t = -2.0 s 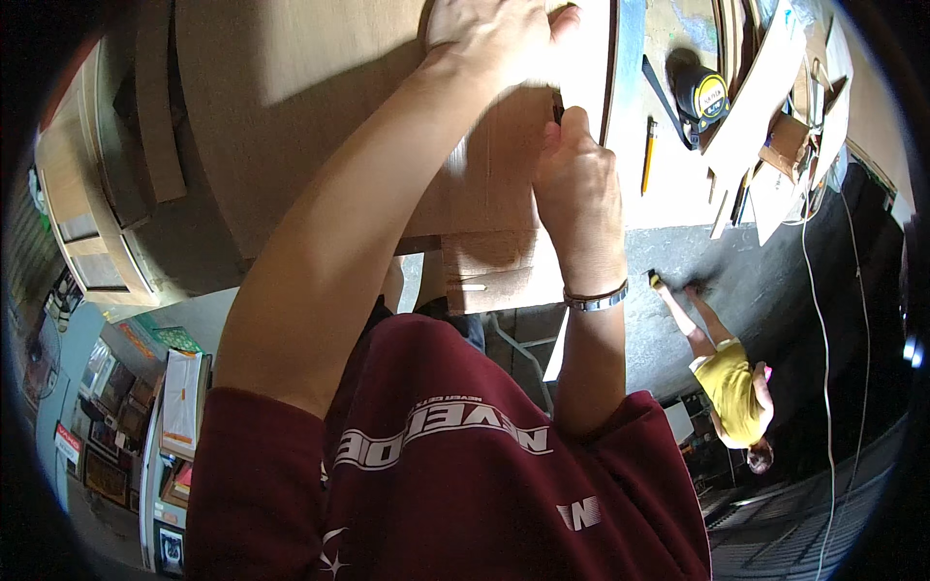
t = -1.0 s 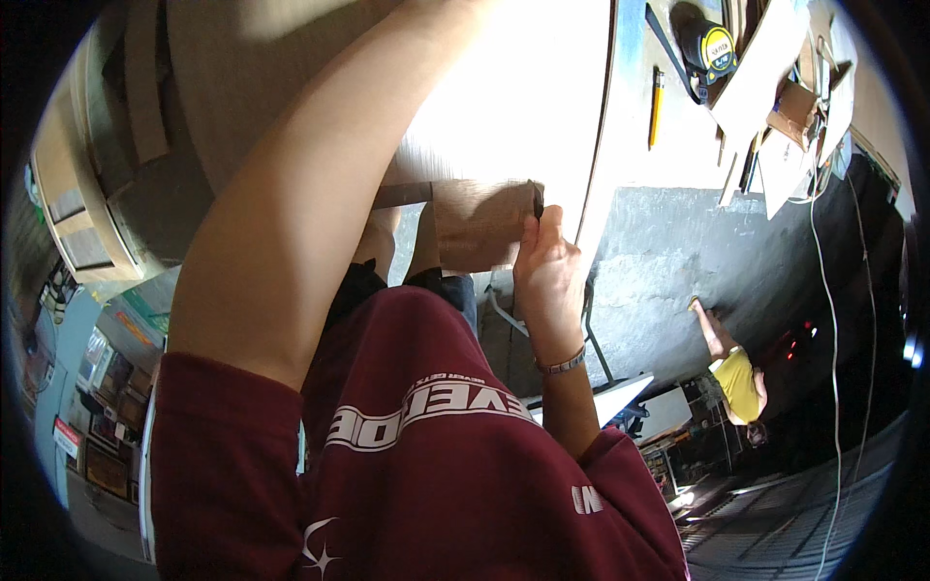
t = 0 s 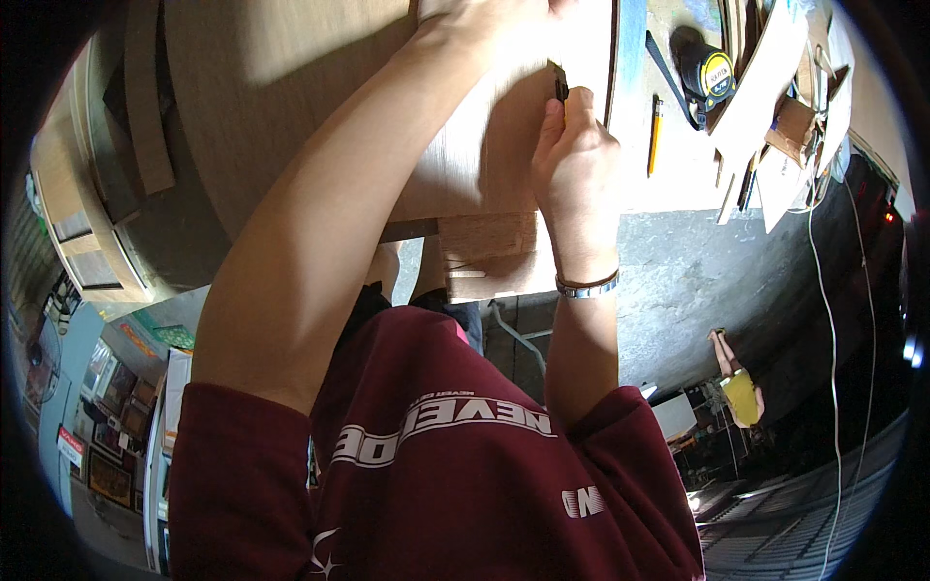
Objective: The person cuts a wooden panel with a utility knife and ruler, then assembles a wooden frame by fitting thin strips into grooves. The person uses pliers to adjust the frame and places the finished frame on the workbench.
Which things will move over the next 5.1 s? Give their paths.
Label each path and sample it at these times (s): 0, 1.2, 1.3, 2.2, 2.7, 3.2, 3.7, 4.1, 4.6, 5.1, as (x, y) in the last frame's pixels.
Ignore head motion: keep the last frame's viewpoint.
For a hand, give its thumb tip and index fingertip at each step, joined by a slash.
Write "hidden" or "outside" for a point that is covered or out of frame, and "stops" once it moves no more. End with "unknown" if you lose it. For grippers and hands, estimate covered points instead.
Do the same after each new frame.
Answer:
yellow and black utility knife: (561, 86) (543, 219) (542, 225) (562, 86) (562, 87) (560, 90) (545, 197) (539, 228) (574, 129) (564, 99)
right hand: (556, 104)/(567, 119) (538, 234)/(547, 247) (536, 244)/(545, 258) (559, 104)/(569, 108) (558, 103)/(567, 108) (553, 103)/(564, 118) (539, 216)/(549, 227) (532, 244)/(543, 253) (559, 145)/(583, 124) (560, 111)/(567, 117)

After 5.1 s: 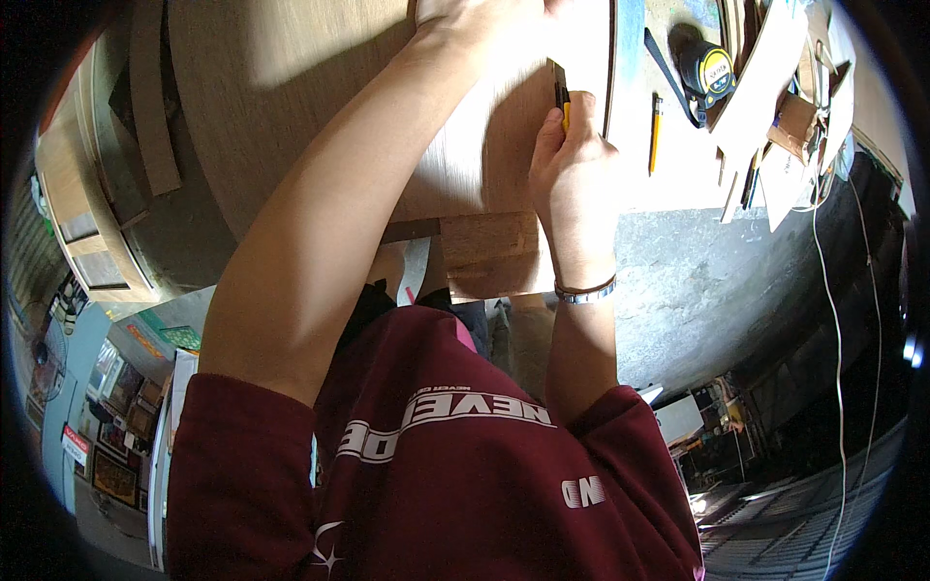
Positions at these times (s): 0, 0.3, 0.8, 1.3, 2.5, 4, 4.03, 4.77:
yellow and black utility knife: (564, 99) (562, 97) (561, 97) (555, 94) (591, 146) (549, 194) (547, 203) (590, 274)
long steel ruler: (625, 94) (625, 94) (625, 94) (625, 94) (625, 94) (625, 94) (625, 94) (604, 127)
right hand: (560, 111)/(567, 117) (562, 112)/(568, 116) (562, 114)/(569, 111) (553, 108)/(565, 123) (578, 161)/(584, 175) (541, 217)/(551, 230) (541, 223)/(550, 235) (566, 269)/(594, 263)

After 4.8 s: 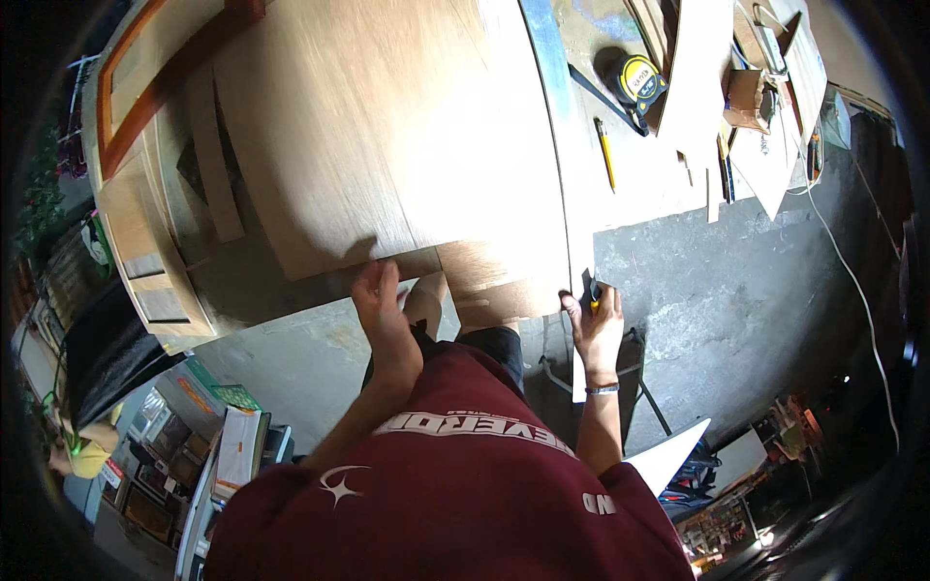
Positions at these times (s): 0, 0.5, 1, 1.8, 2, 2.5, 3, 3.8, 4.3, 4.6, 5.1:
yellow and black utility knife: (593, 296) (618, 280) (644, 249) (485, 242) (476, 234) (477, 234) (478, 234) (479, 234) (477, 231) (474, 231) (484, 239)
square plywood panel: (389, 109) (365, 146) (402, 151) (440, 151) (439, 167) stops
long steel ruler: (570, 160) (596, 133) (624, 129) (617, 222) stops
left hand: (392, 257)/(380, 248) (349, 286)/(347, 261) (268, 216)/(274, 197) (345, 73)/(308, 57) (461, 106)/(452, 53) (466, 109)/(454, 56) stops
right hand: (568, 294)/(597, 287) (605, 276)/(625, 273) (624, 240)/(655, 243) (482, 257)/(490, 250) (474, 251)/(483, 245) (474, 252)/(480, 245) (474, 254)/(482, 244) (476, 253)/(484, 245) (473, 248)/(483, 256) (470, 247)/(481, 258) (476, 255)/(484, 258)

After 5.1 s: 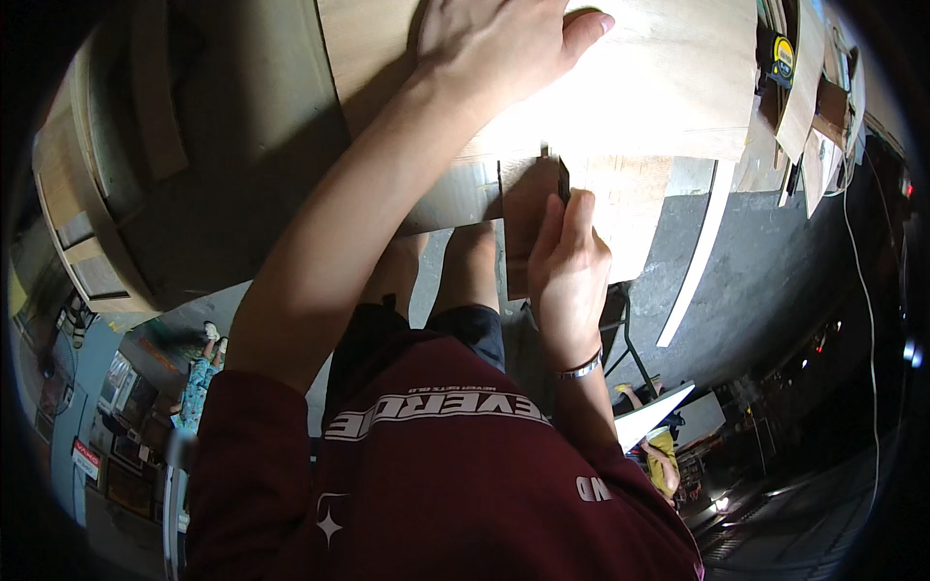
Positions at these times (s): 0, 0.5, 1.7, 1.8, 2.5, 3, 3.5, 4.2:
yellow and black utility knife: (564, 183) (558, 172) (554, 168) (554, 171) (668, 223) (692, 212) (702, 210) (746, 294)
square plywood panel: (557, 65) (557, 65) (557, 65) (557, 65) (557, 65) (562, 18) (601, 1) (543, 55)
thin plywood offcut strip: hidden hidden hidden hidden (452, 165) (443, 181) (195, 170) (198, 196)
left hand: (590, 5)/outside (593, 5)/outside outside outside (397, 187)/(347, 161) (391, 214)/(371, 186) (193, 220)/(172, 206) (389, 247)/(394, 185)
right hand: (549, 202)/(560, 208) (552, 191)/(558, 203) (548, 192)/(557, 206) (546, 192)/(555, 206) (697, 177)/(688, 170) (723, 161)/(707, 167) (742, 164)/(731, 151) (775, 276)/(757, 265)

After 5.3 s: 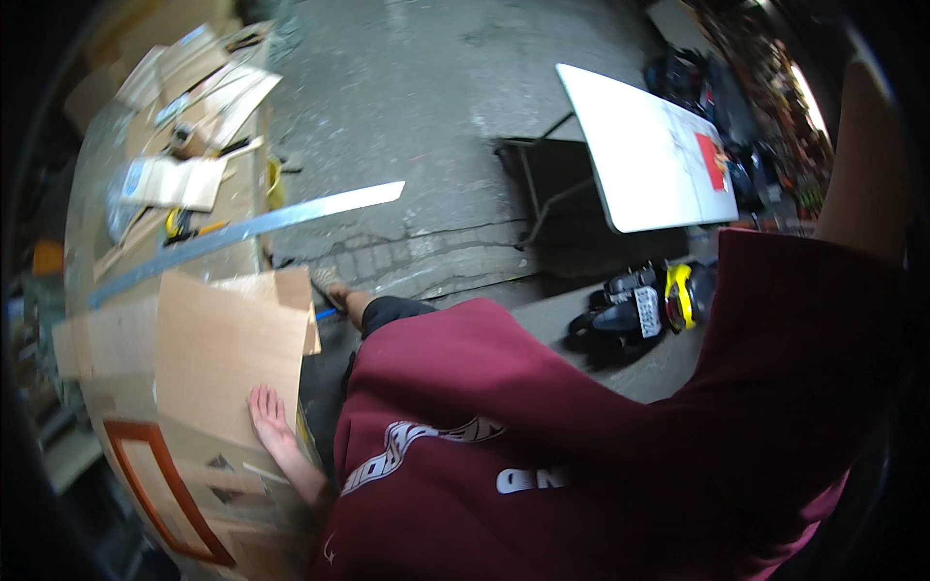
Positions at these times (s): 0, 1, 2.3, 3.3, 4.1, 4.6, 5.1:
yellow and black utility knife: hidden outside (311, 221) (320, 312) (311, 319) stops
square plywood panel: (228, 356) (214, 372) (261, 395) (237, 392) stops
long steel ruler: (240, 231) (240, 231) (189, 269) (188, 332) stops
left hand: (247, 401)/(252, 388) (227, 379)/(229, 374) (235, 464)/(241, 467) (227, 332)/(171, 332) (224, 338)/(169, 331) stops
right hand: (271, 299)/(280, 289) outside (308, 245)/(296, 230) (317, 334)/(291, 310) (311, 349)/(285, 317) stops

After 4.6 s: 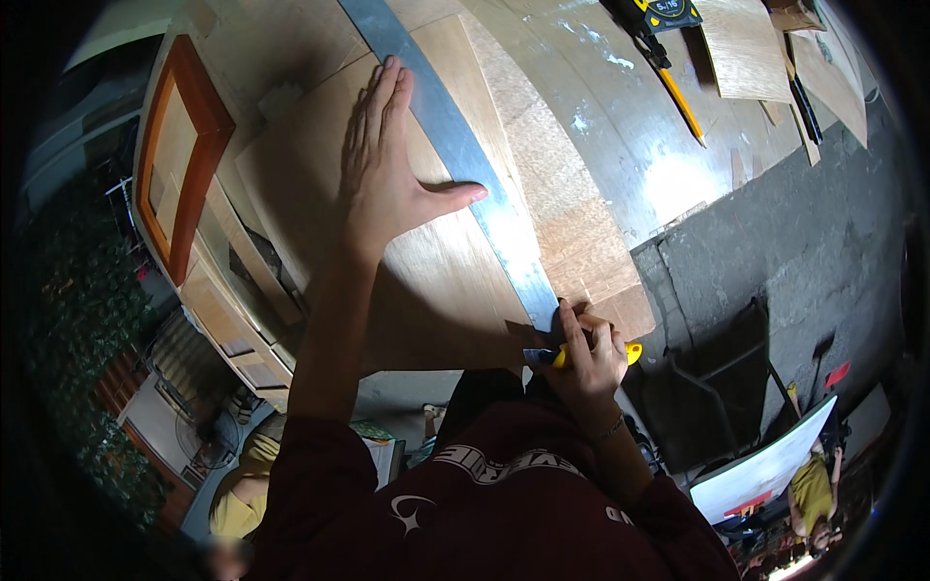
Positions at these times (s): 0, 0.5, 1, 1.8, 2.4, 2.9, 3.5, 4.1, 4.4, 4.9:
yellow and black utility knife: (581, 356) (580, 354) (578, 355) (577, 355) (578, 355) (579, 353) (579, 353) (593, 353) (597, 352) (631, 259)
long steel ruler: (475, 177) (476, 177) (483, 173) (482, 177) (479, 174) (476, 174) (476, 173) (484, 168) (487, 174) (531, 186)
right hand: (533, 351)/(565, 305) (534, 345)/(564, 305) (534, 349)/(568, 305) (530, 348)/(568, 305) (532, 350)/(567, 305) (529, 352)/(565, 304) (529, 348)/(564, 303) (534, 345)/(567, 303) (543, 346)/(574, 304) (615, 289)/(638, 235)

